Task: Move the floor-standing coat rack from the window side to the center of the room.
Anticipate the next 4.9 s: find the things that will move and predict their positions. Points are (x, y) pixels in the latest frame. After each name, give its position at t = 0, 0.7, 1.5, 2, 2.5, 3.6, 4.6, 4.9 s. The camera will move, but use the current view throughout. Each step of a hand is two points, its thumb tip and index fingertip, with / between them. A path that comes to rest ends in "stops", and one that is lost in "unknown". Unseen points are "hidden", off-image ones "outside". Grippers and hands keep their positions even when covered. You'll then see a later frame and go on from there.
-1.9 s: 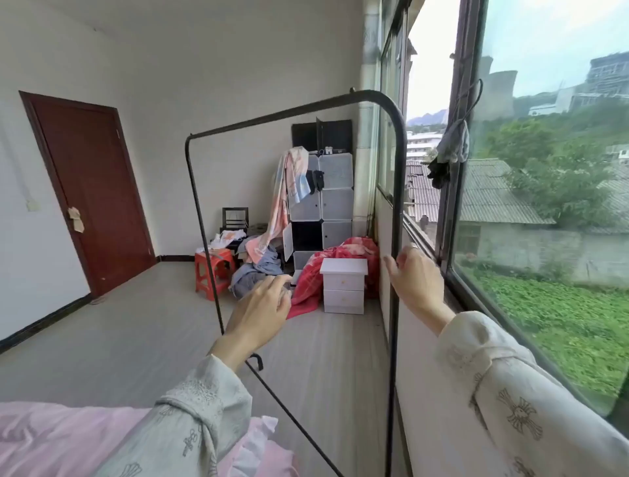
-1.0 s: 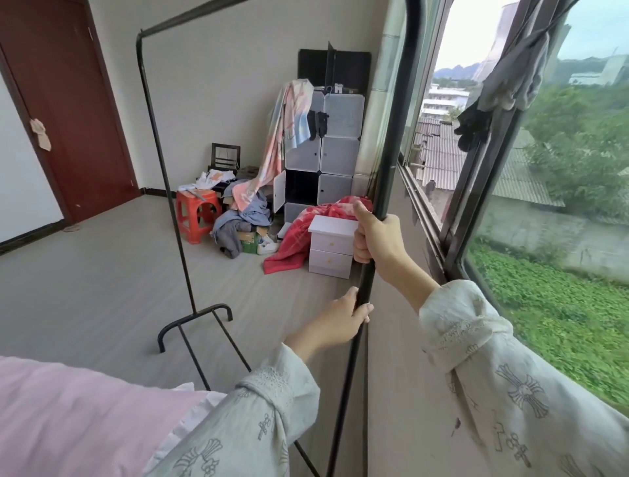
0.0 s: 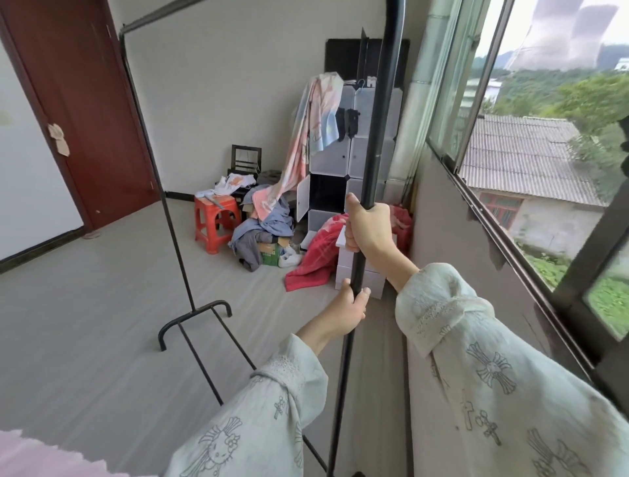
black metal coat rack: (358, 270) (303, 207) (182, 185) (105, 181) (36, 172) outside outside outside
left hand: (368, 287)/(363, 293) (312, 216)/(310, 222) (191, 201)/(190, 207) (116, 194)/(116, 200) (47, 183)/(51, 189) outside outside outside
right hand: (349, 197)/(361, 219) (287, 159)/(298, 169) (156, 150)/(173, 153) (71, 147)/(95, 148) outside/(24, 140) outside outside outside

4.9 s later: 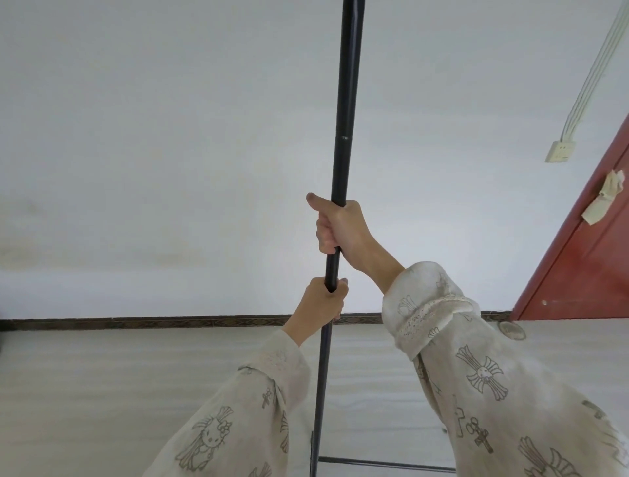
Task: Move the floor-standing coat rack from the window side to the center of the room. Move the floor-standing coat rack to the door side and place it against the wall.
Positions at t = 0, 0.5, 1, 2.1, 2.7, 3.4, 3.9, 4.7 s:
black metal coat rack: (332, 268) (322, 207) (318, 176) (297, 153) (293, 156) (292, 174) stops
left hand: (345, 280)/(336, 295) (331, 223)/(327, 231) (326, 190)/(323, 195) (305, 165)/(301, 169) (303, 166)/(300, 175) (321, 201)/(327, 205) (472, 277)/(481, 281) outside
right hand: (306, 201)/(342, 222) (306, 163)/(323, 171) (308, 140)/(320, 144) (291, 125)/(295, 129) (288, 124)/(291, 132) (340, 191)/(341, 196) (566, 293)/(557, 295) outside

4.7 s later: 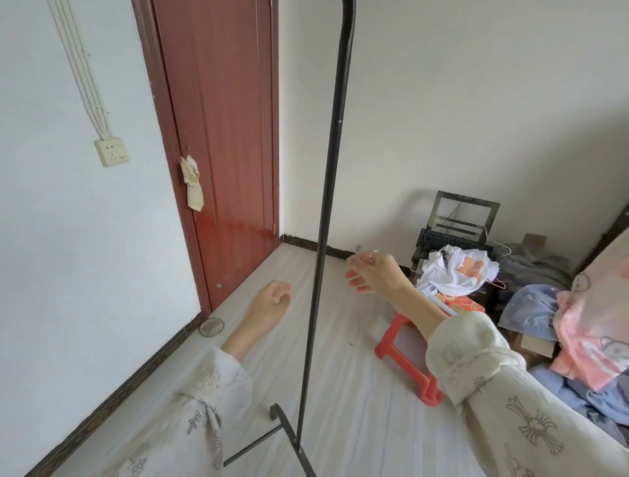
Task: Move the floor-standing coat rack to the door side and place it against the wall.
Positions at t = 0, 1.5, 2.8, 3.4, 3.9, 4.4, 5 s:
black metal coat rack: (319, 270) (256, 192) (182, 164) (163, 159) (168, 158) (171, 161) (151, 172)
left hand: (286, 295)/(292, 288) (255, 212)/(258, 213) (178, 182)/(184, 180) (158, 178)/(168, 175) (166, 173)/(166, 177) (170, 178)/(169, 179) (151, 184)/(148, 189)
right hand: (353, 261)/(346, 264) (233, 169)/(258, 165) (163, 144)/(176, 140) (143, 140)/(155, 137) (157, 141)/(167, 143) (171, 151)/(170, 147) (148, 160)/(143, 158)

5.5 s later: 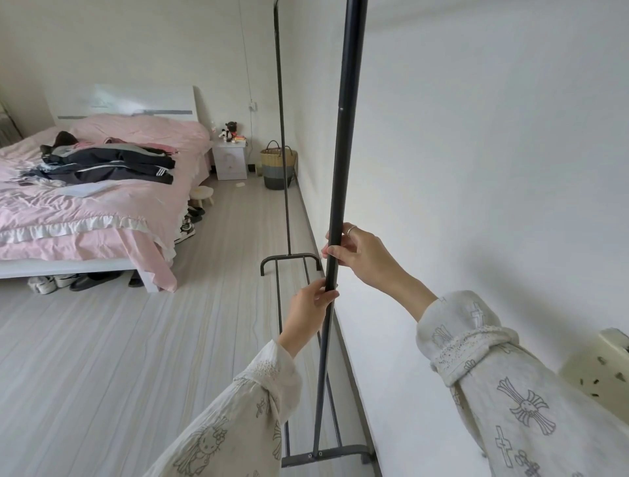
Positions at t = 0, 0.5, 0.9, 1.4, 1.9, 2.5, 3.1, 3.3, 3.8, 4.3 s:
black metal coat rack: (331, 271) (316, 215) (309, 184) (297, 155) (289, 138) (285, 124) (280, 115) stops
left hand: (336, 291)/(339, 290) (319, 230)/(320, 233) (312, 198)/(313, 200) (299, 166)/(300, 169) (292, 148)/(292, 152) (287, 131)/(287, 134) (282, 121)/(283, 124) stops
right hand: (327, 247)/(327, 238) (311, 194)/(311, 190) (306, 166)/(306, 163) (293, 141)/(294, 138) (286, 125)/(287, 123) (282, 113)/(282, 112) (277, 105)/(278, 104) stops

